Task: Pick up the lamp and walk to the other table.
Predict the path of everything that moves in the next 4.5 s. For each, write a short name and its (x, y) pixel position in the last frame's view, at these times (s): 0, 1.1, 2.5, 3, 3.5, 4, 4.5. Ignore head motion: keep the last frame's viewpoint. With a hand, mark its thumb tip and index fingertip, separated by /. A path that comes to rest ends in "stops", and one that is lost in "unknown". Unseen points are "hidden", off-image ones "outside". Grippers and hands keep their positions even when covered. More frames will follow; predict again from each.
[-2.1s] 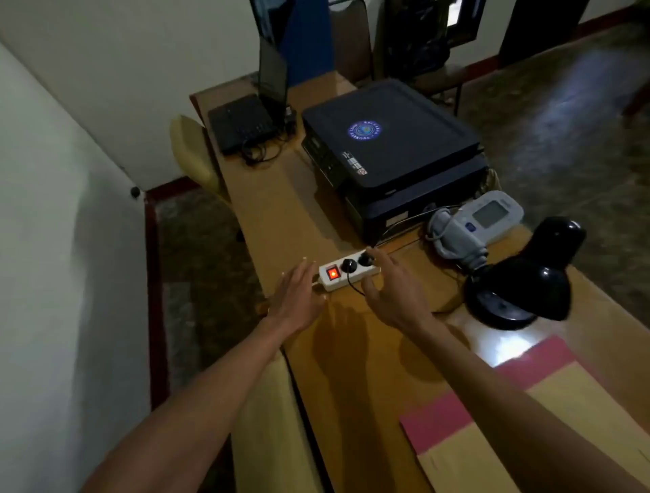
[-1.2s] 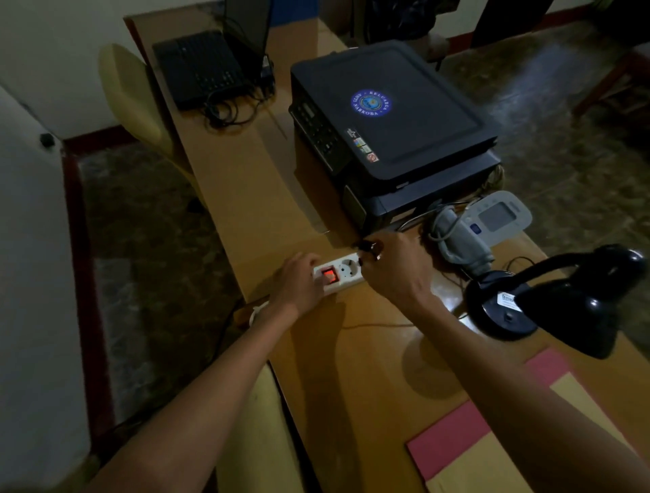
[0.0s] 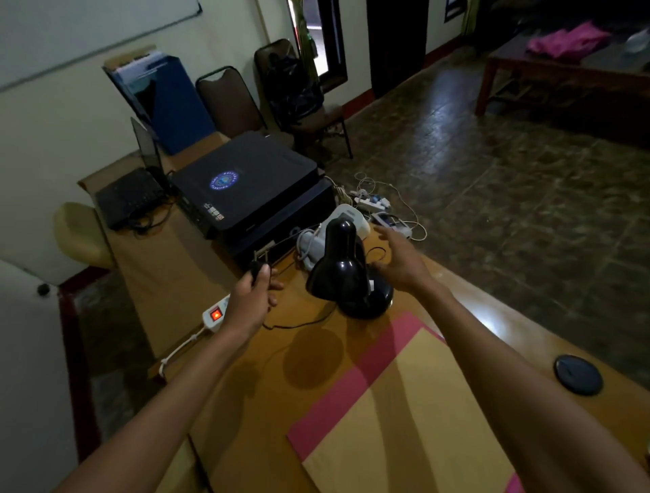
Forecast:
black desk lamp: (347, 272) (320, 263) outside outside hidden hidden hidden
black two-pin lamp plug: (259, 266) (241, 267) outside hidden hidden hidden hidden
left hand: (263, 264)/(277, 272) (247, 265)/(262, 275) outside unknown
right hand: (370, 265)/(375, 225) (341, 251)/(339, 248) outside outside unknown

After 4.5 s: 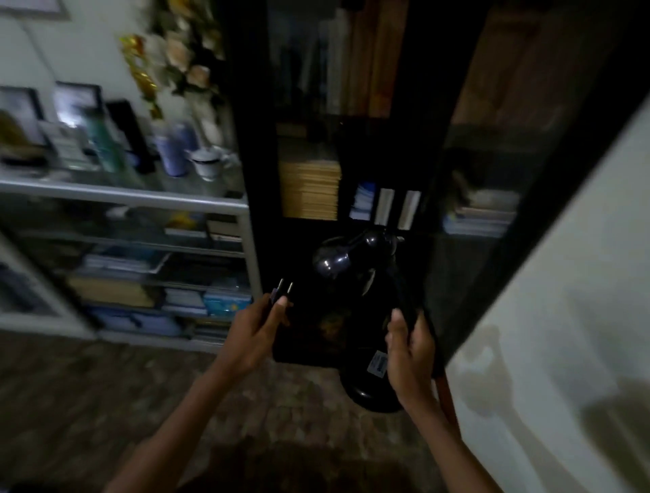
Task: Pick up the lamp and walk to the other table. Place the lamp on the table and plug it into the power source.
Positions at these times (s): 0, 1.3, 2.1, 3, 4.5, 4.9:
black desk lamp: (371, 305) (85, 197) outside outside outside outside
black two-pin lamp plug: (279, 297) (7, 235) outside outside outside outside
left hand: (281, 302)/(291, 311) (10, 231)/(27, 234) outside outside outside outside
right hand: (398, 311)/(392, 305) (101, 187)/(103, 197) outside outside outside outside

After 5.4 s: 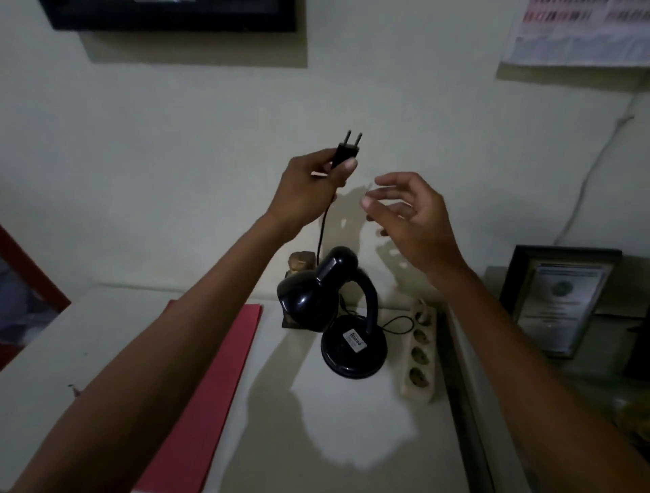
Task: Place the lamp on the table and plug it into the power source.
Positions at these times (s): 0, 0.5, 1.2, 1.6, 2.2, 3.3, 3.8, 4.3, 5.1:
black two-pin lamp plug: (345, 153) (428, 156) (438, 255) (429, 315) (425, 330) stops
left hand: (353, 161)/(354, 152) (444, 165)/(440, 175) (406, 320)/(415, 322) (394, 346)/(395, 344) (391, 342)/(390, 339) (392, 345)/(395, 342) (394, 371)/(403, 333) (398, 373)/(401, 336) (409, 387)/(407, 345)
right hand: (365, 198)/(375, 182) (422, 190)/(438, 182) (453, 272)/(458, 264) (449, 316)/(448, 311) (440, 326)/(434, 318) (434, 337)/(431, 327) (440, 333)/(434, 328) (435, 332)/(434, 329) (433, 336)/(427, 332)

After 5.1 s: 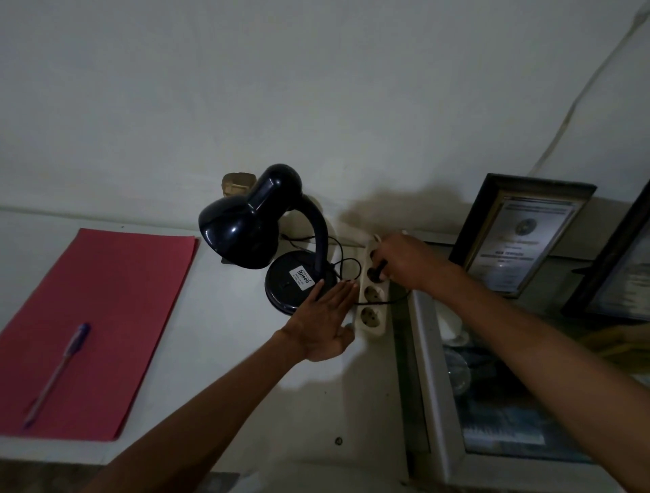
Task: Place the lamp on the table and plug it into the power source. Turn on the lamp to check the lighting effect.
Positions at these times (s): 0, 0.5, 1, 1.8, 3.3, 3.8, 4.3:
left hand: (355, 325)/(357, 284) (367, 327)/(357, 284) (366, 330)/(358, 286) (379, 331)/(370, 291) (276, 311)/(261, 277) (269, 317)/(257, 283) (265, 320)/(256, 287)
right hand: (384, 275)/(379, 271) (385, 277)/(385, 270) (389, 275)/(392, 272) (399, 281)/(405, 289) (311, 314)/(297, 276) (317, 306)/(293, 277) (320, 311)/(295, 278)

